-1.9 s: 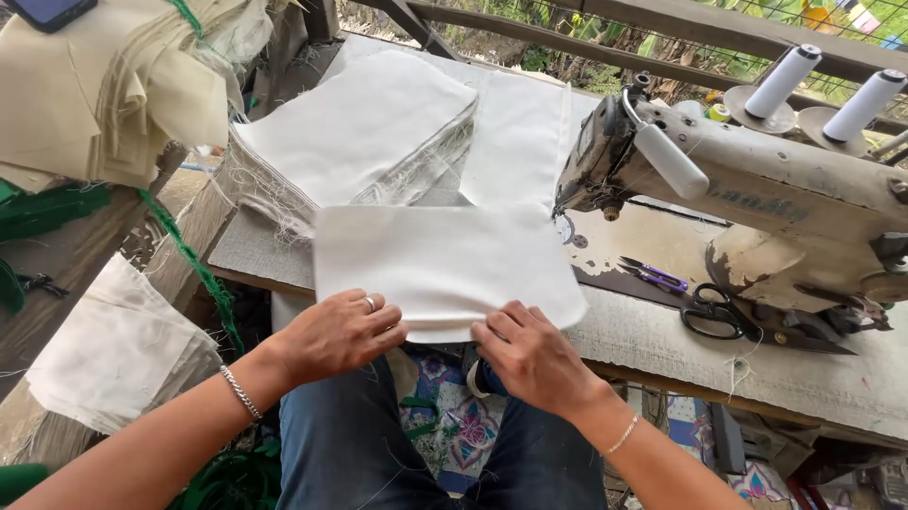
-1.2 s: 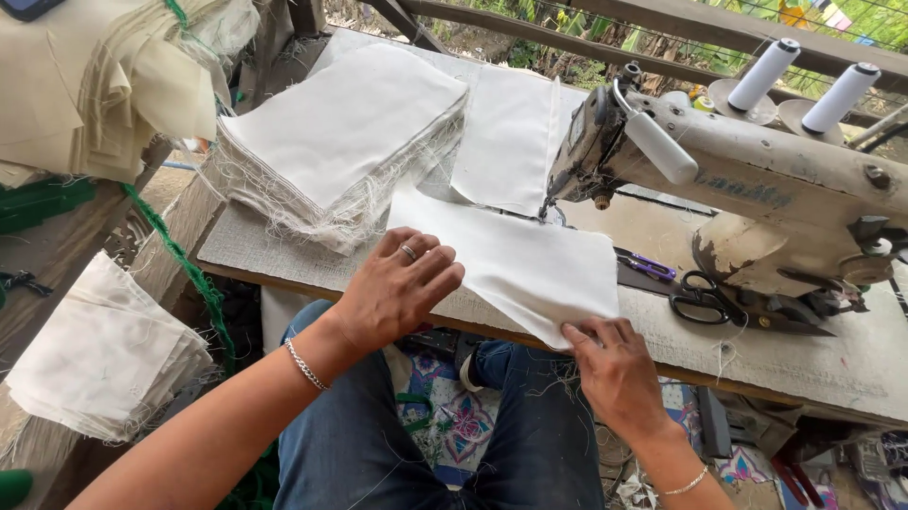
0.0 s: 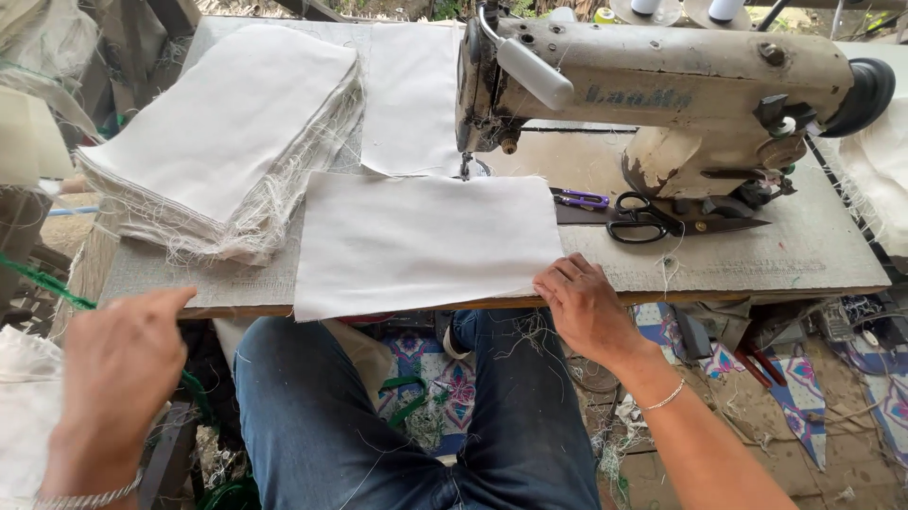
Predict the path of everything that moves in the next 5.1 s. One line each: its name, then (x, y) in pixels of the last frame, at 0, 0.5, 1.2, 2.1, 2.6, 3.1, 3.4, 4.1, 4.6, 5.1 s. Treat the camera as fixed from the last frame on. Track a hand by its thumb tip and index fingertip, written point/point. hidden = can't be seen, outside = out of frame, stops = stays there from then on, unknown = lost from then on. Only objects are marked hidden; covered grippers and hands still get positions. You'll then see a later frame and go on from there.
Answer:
white fabric piece: (428, 244) (426, 238) (424, 241) (414, 240) (392, 300) (408, 268) (412, 274) (415, 257) (413, 255) (414, 264)
left hand: (161, 329)/(191, 304) (382, 285)/(399, 272) (390, 307)/(399, 305) (354, 297)/(380, 295) (415, 391)/(430, 368) (457, 263)/(471, 238) (458, 249)/(468, 224) (458, 228)/(471, 208) (460, 349)/(454, 349) (458, 360)/(456, 354)
right hand: (539, 287)/(536, 290) (544, 284)/(532, 275) (531, 296)/(527, 294) (532, 274)/(530, 277) (458, 250)/(465, 228) (460, 251)/(464, 214) (455, 235)/(459, 199) (461, 217)/(462, 188) (485, 344)/(482, 335) (468, 350)/(462, 342)

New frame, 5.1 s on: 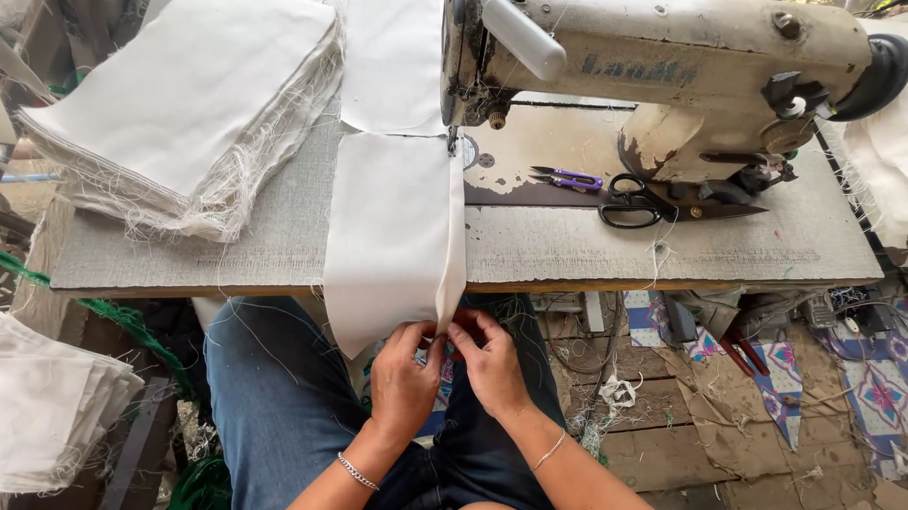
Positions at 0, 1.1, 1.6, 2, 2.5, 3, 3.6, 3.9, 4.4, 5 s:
white fabric piece: (396, 235) (397, 266) (387, 259) (391, 260) (389, 262) (402, 253) (407, 193) (406, 157) (398, 94) (392, 59)
left hand: (439, 337)/(437, 330) (444, 378)/(446, 375) (443, 387)/(444, 413) (478, 439)/(469, 468) (430, 262)/(449, 237) (438, 295)/(461, 274) (451, 263)/(459, 248) (450, 255)/(458, 242) (429, 190)/(449, 179) (323, 83)/(322, 75)
right hand: (450, 326)/(444, 318) (459, 379)/(472, 412) (458, 399)/(462, 427) (468, 398)/(448, 375) (469, 392)/(448, 379) (479, 385)/(457, 373) (474, 304)/(458, 293) (459, 260)/(451, 247) (441, 220)/(446, 188) (440, 191)/(457, 155)

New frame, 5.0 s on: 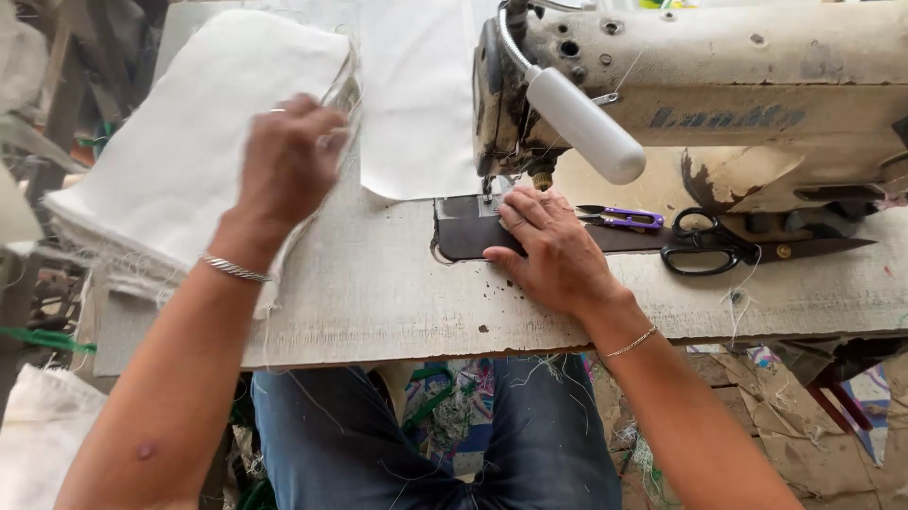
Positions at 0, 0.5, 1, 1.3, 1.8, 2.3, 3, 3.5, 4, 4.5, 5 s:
white fabric piece: (201, 139) (210, 124) (357, 283) (471, 281) (469, 274) (462, 275) (461, 265) (459, 267) (404, 315) (418, 328) (437, 324)
left hand: (348, 136)/(346, 127) (252, 167)/(247, 177) (351, 379)/(341, 374) (422, 393)/(426, 336) (373, 344)/(372, 342) (424, 372)/(440, 358) (414, 338)/(420, 336) (390, 324)/(382, 321) (355, 431)/(367, 426) (476, 307)/(493, 274) (484, 273)/(496, 242)
right hand: (482, 256)/(499, 207) (490, 248)/(502, 214) (405, 342)/(401, 330) (516, 359)/(500, 336) (571, 343)/(571, 343) (561, 342)/(555, 333) (580, 329)/(563, 318) (581, 317)/(581, 316) (522, 315)/(520, 304) (484, 334)/(488, 281) (488, 301)/(490, 241)

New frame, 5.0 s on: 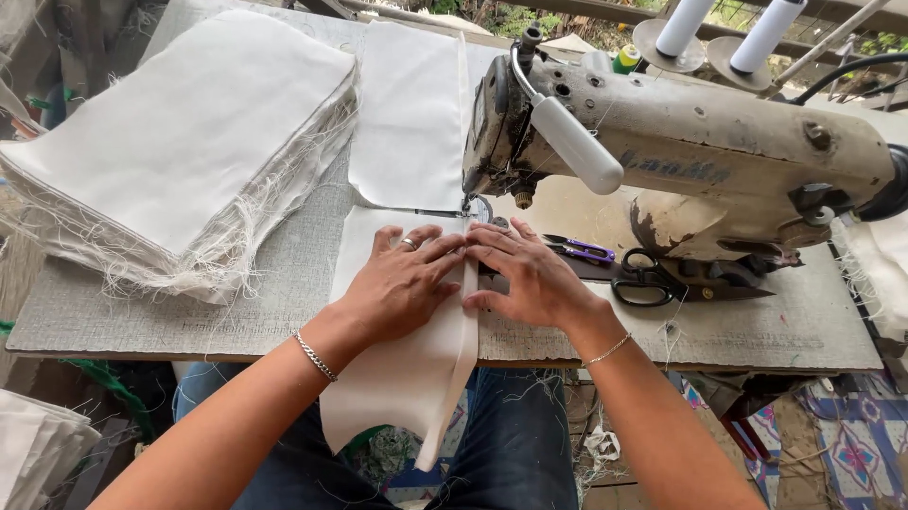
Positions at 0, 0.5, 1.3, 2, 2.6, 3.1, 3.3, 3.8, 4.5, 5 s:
white fabric piece: (404, 326) (410, 309) (407, 348) (409, 348) (401, 353) (400, 359) (402, 381) (415, 351) (426, 266) (419, 199)
left hand: (455, 282)/(467, 255) (457, 264)/(469, 243) (466, 429)/(471, 443) (445, 469)/(461, 470) (465, 479)/(462, 476) (468, 490)/outside outside (424, 353)/(434, 309) (420, 281)/(438, 243) (435, 206)/(442, 170)
right hand: (458, 305)/(463, 252) (460, 287)/(465, 238) (470, 419)/(462, 415) (461, 486)/outside outside (479, 486)/(469, 475) outside/(462, 494) (491, 503)/(471, 484) (491, 389)/(474, 378) (468, 296)/(464, 296)

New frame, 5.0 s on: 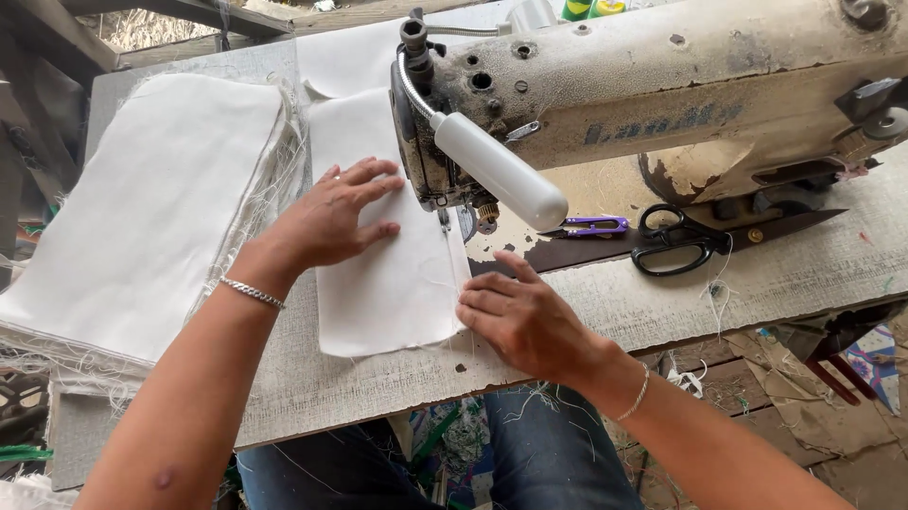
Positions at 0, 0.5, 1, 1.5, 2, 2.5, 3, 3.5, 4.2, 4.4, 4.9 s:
white fabric piece: (383, 227) (372, 224) (355, 206) (344, 140) (341, 168) stops
white fabric piece: (153, 213) (153, 213) (153, 213) (153, 213) (153, 213) (131, 207) (308, 361) (462, 327) (432, 299) stops
left hand: (404, 227)/(404, 181) outside (440, 328)/(458, 304) (424, 252)/(436, 223) (210, 281)/(195, 272) (163, 249)/(173, 273) (304, 507)/(301, 504) (391, 424)/(389, 411) (344, 395)/(350, 399) (347, 403)/(370, 368) (407, 397)/(416, 390)
right hand: (462, 320)/(460, 320) (477, 329)/(456, 313) (484, 316)/(454, 305) (475, 263)/(455, 243) outside outside (373, 391)/(371, 391) (549, 390)/(539, 372) (560, 347)/(556, 346) (550, 342)/(541, 330) (561, 354)/(554, 350)

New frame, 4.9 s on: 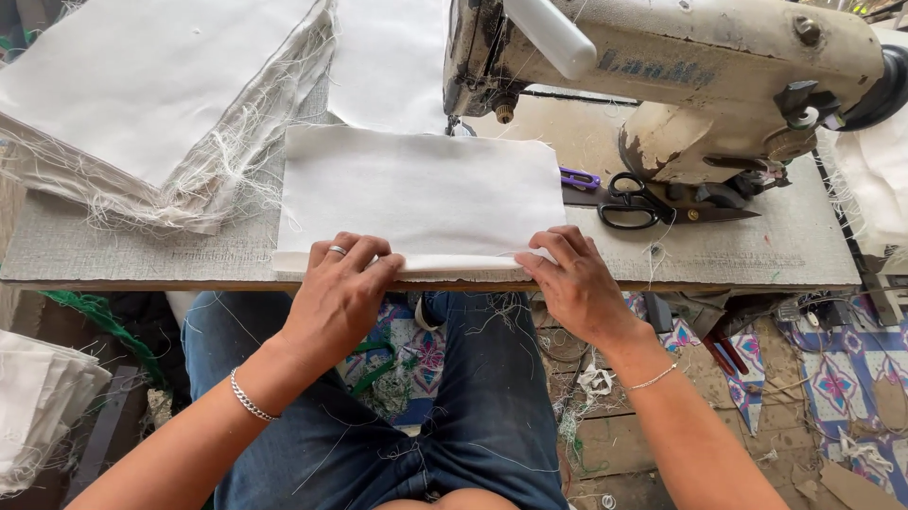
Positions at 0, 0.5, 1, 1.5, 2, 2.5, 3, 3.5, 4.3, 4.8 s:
white fabric piece: (423, 203) (422, 196) (415, 197) (374, 222) (374, 256) (386, 253) (394, 245) (397, 215) (393, 276) (396, 269)
left hand: (390, 271)/(399, 268) (342, 261)/(341, 258) (309, 255)/(316, 243) (280, 346)/(304, 336) (427, 235)/(442, 214) (436, 207)/(453, 184) (439, 186)/(456, 170) (447, 304)/(429, 297) (458, 381)/(439, 422) (448, 385)/(445, 412)
right hand: (528, 269)/(521, 266) (537, 259)/(530, 259) (533, 253)/(526, 254) (504, 248)/(492, 236) (434, 251)/(436, 211) (444, 215)/(443, 180) (446, 198)/(446, 164) (470, 206)/(474, 193) (454, 348)/(451, 357) (444, 401)/(451, 432)

